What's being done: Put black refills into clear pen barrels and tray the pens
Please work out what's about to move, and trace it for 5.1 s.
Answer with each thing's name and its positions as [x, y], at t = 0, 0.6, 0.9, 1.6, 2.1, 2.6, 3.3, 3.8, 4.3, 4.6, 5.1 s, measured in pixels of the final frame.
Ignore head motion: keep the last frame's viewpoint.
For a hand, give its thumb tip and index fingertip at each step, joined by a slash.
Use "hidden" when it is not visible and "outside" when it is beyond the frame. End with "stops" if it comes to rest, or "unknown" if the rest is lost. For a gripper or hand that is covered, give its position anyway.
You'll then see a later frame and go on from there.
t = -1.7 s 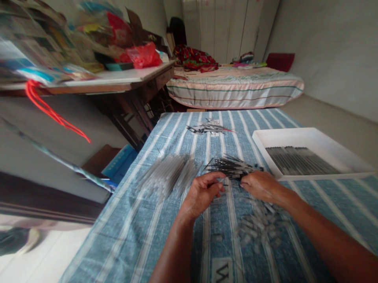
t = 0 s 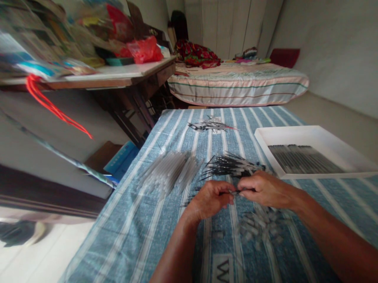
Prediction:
clear pen barrel: [227, 193] [227, 192] [229, 191] [230, 189] [230, 188] [230, 188] [234, 186] [225, 179] [219, 177] stops
left hand: [232, 201]/[240, 199] [232, 197]/[237, 202] [233, 196]/[238, 201] [235, 195]/[239, 196] [233, 195]/[238, 197] [236, 195]/[238, 196] [237, 192]/[240, 180] [229, 182]/[227, 184] [224, 170]/[217, 172] [225, 171]/[219, 173] [226, 171]/[220, 174]
right hand: [242, 193]/[246, 199] [239, 191]/[240, 197] [239, 190]/[239, 196] [239, 188]/[241, 192] [236, 187]/[242, 194] [237, 187]/[242, 194] [240, 181]/[251, 194] [251, 199]/[254, 198] [241, 204]/[244, 207] [236, 201]/[241, 203] [234, 197]/[238, 199]

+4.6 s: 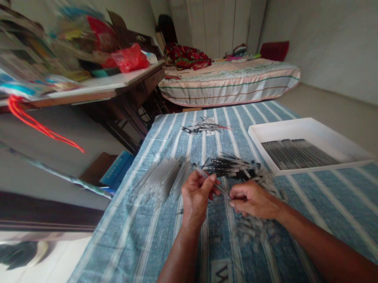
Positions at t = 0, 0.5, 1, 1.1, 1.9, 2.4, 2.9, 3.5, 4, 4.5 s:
clear pen barrel: [211, 183] [212, 182] [213, 182] [210, 179] [301, 140] [306, 146] [307, 146] hidden hidden hidden
left hand: [217, 176]/[211, 178] [218, 176]/[213, 179] [218, 176]/[214, 179] [219, 175]/[215, 179] [220, 175]/[215, 176] [220, 176]/[216, 177] [219, 178]/[215, 179] [220, 180]/[217, 180] [211, 177]/[209, 178] [191, 179]/[194, 180]
right hand: [232, 205]/[236, 207] [229, 201]/[233, 203] [228, 198]/[233, 203] [227, 194]/[229, 200] [310, 145]/[308, 149] [303, 151]/[305, 150] [303, 151]/[312, 157] [303, 152]/[310, 157] [304, 154]/[315, 159] [288, 156]/[294, 162]

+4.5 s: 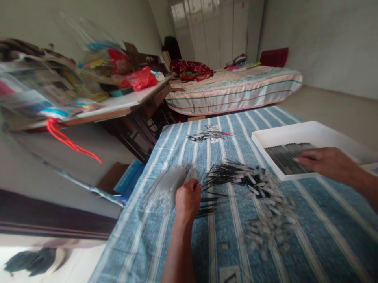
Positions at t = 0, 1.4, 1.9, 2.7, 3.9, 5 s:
clear pen barrel: hidden [210, 182] [212, 184] [219, 183] [224, 191] [228, 197]
left hand: [198, 185]/[200, 186] [205, 188]/[211, 182] [207, 191]/[214, 185] [219, 191]/[219, 189] [230, 192]/[238, 191] [234, 198]/[231, 214]

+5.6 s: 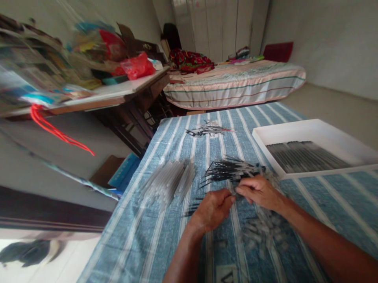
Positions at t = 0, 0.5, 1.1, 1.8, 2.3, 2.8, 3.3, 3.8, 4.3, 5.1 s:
clear pen barrel: [229, 196] [229, 195] [231, 195] [232, 196] [234, 199] [219, 189] [211, 184] [212, 184] [213, 183] [223, 168]
left hand: [234, 198]/[230, 212] [234, 198]/[231, 211] [236, 200]/[232, 212] [235, 200]/[233, 210] [233, 205]/[234, 210] [225, 187]/[221, 194] [216, 179]/[214, 183] [215, 179]/[215, 182] [219, 179]/[217, 183] [226, 177]/[224, 181]
right hand: [236, 191]/[243, 198] [235, 190]/[245, 200] [236, 191]/[246, 200] [236, 188]/[250, 198] [237, 186]/[251, 197] [244, 184]/[249, 190] [247, 197]/[248, 198] [232, 205]/[237, 204] [231, 199]/[236, 203] [239, 179]/[242, 183]

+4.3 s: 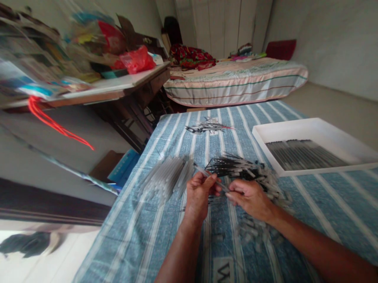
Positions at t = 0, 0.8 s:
clear pen barrel: [211, 178] [221, 164]
left hand: [217, 175]/[215, 178] [224, 173]/[222, 176]
right hand: [228, 195]/[233, 198] [237, 175]/[240, 179]

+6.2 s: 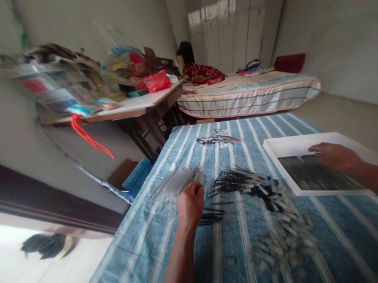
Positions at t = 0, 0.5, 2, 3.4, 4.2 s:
clear pen barrel: hidden hidden [196, 187] [222, 204] [226, 202]
left hand: [202, 188]/[205, 191] [199, 195]/[200, 196] [199, 185]/[195, 184] [230, 207]/[234, 206] [231, 203]/[233, 199]
right hand: [310, 152]/[308, 156] [266, 195]/[265, 201] [234, 204]/[235, 209] [256, 185]/[258, 191] [246, 240]/[250, 242]

